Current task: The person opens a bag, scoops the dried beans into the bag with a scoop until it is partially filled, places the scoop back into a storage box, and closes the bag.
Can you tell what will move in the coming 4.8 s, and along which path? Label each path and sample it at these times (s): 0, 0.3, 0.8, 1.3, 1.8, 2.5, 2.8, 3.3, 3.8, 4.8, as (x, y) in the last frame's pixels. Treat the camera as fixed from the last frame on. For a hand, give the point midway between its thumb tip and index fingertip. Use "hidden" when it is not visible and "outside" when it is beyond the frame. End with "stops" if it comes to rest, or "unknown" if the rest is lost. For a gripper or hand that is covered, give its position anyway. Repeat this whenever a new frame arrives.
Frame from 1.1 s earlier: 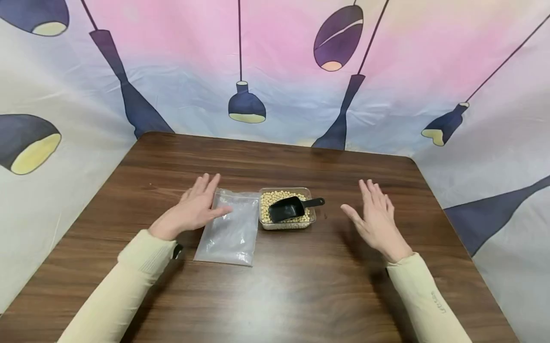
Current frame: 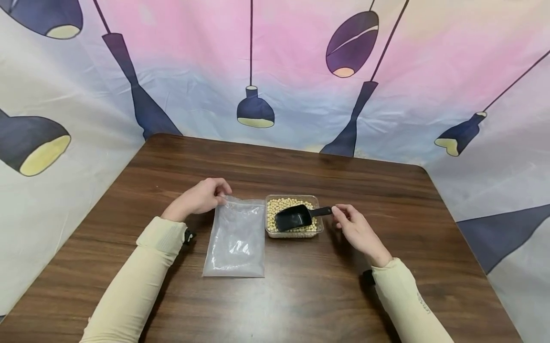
clear plastic zip bag: (236, 238) (236, 230) (223, 216) (243, 227) (243, 226) (257, 207) (255, 207) (258, 209) (258, 207) (254, 199)
left hand: (218, 197) (215, 186) (217, 173) (243, 178) (253, 171) (256, 201) (258, 196) (265, 204) (264, 203) (253, 185)
right hand: (328, 208) (330, 208) (335, 186) (267, 220) (262, 229) (254, 223) (257, 223) (254, 231) (256, 227) (334, 201)

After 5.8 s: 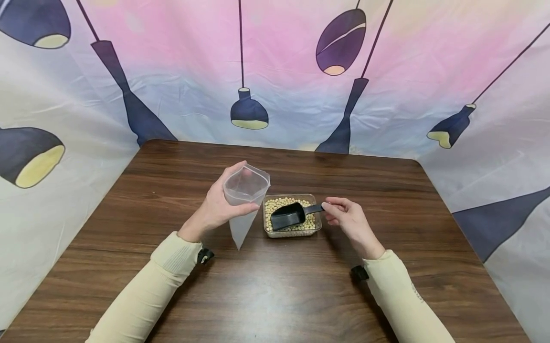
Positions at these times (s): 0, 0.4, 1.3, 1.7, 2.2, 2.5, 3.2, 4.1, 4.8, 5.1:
black plastic scoop: (295, 214) (305, 210) (318, 204) (315, 205) (311, 206) (310, 208) (307, 190) (273, 163) (271, 156) (271, 156)
right hand: (318, 204) (322, 198) (330, 197) (325, 202) (327, 204) (330, 207) (334, 193) (317, 164) (313, 164) (311, 165)

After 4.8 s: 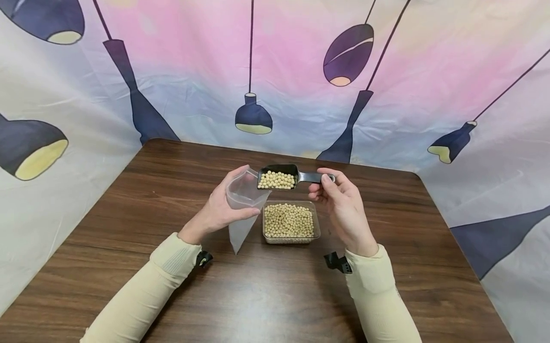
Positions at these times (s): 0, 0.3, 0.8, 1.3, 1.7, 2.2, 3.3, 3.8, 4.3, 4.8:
black plastic scoop: (287, 177) (286, 178) (285, 177) (286, 178) (285, 179) (322, 182) (310, 215) stops
right hand: (315, 172) (314, 173) (312, 173) (312, 174) (311, 176) (342, 171) (318, 203) (318, 207) (319, 205) (321, 202)

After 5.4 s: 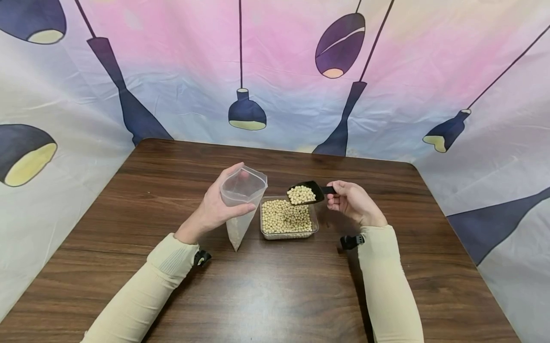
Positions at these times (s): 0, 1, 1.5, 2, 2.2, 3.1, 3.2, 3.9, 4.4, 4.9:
black plastic scoop: (310, 192) (293, 166) (287, 169) stops
right hand: (324, 186) (321, 165) (317, 165) stops

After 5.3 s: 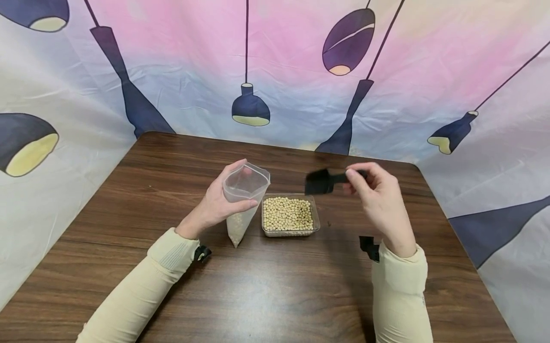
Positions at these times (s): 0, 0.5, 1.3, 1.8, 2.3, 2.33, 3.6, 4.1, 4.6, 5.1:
black plastic scoop: (327, 181) (315, 203) (309, 209) (304, 212) (304, 211) (304, 210) (317, 194) (315, 166) (294, 164) (282, 165)
right hand: (340, 171) (319, 189) (318, 199) (315, 209) (319, 205) (320, 205) (338, 191) (340, 176) (319, 171) (307, 167)

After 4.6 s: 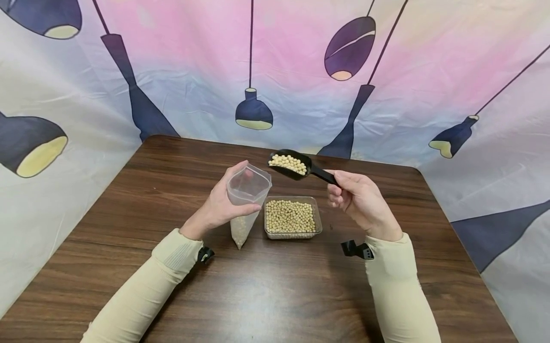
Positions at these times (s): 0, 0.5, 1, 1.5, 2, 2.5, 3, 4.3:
black plastic scoop: (297, 166) (286, 167) (284, 169) (283, 170) (283, 169) (283, 169) (284, 168) (323, 182)
right hand: (322, 173) (310, 168) (308, 165) (306, 165) (307, 164) (305, 165) (304, 167) (340, 178)

